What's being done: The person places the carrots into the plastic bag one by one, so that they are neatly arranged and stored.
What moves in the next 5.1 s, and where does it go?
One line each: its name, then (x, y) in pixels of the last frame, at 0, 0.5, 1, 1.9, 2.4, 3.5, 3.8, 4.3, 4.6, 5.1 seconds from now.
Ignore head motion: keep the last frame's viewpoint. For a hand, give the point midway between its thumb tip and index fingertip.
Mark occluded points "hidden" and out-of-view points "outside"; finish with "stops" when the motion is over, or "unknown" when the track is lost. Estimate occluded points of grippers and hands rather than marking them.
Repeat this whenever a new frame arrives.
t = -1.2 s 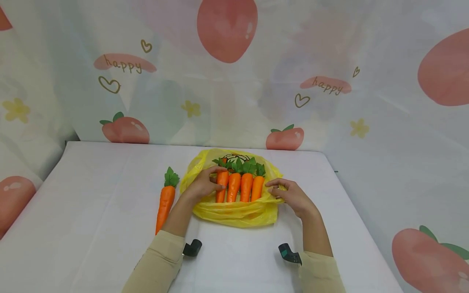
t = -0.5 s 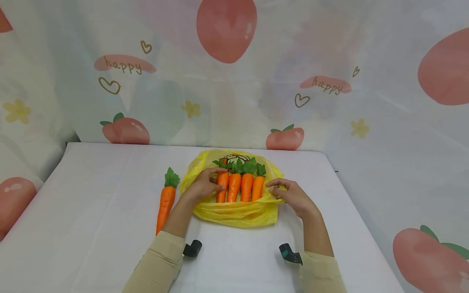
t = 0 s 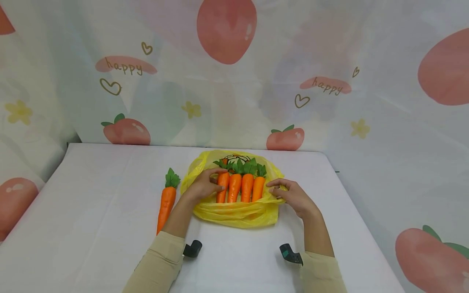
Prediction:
left hand: (234, 180) (233, 177) (233, 175) (230, 181) (225, 188) (185, 195) (179, 194) (173, 195) (177, 196) (179, 199)

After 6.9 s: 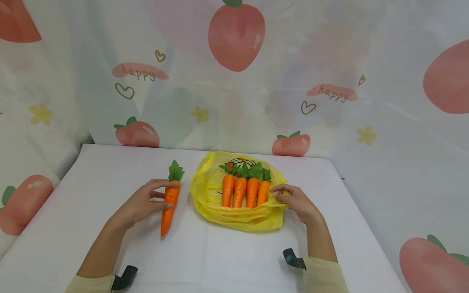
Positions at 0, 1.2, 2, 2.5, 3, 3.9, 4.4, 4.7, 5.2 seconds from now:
orange toy carrot with green leaves: (170, 200) (179, 186) (194, 181) (210, 180) (219, 184) (227, 187) (230, 189) stops
left hand: (184, 195) (193, 182) (207, 179) (222, 178) (232, 182) (239, 185) (242, 186) stops

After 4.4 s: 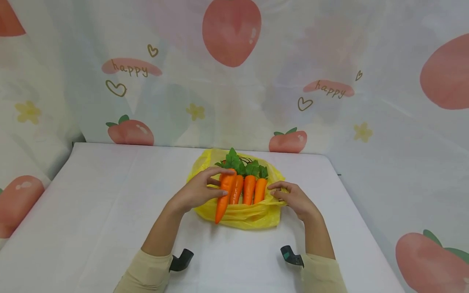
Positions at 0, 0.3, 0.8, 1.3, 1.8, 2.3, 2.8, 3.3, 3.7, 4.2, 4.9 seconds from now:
orange toy carrot with green leaves: (226, 187) (229, 191) (228, 190) (222, 185) (220, 182) (219, 179) (216, 178) (214, 176) (213, 180) stops
left hand: (239, 184) (242, 188) (241, 186) (236, 180) (233, 177) (231, 173) (229, 172) (225, 169) (224, 175) (224, 178) (223, 179)

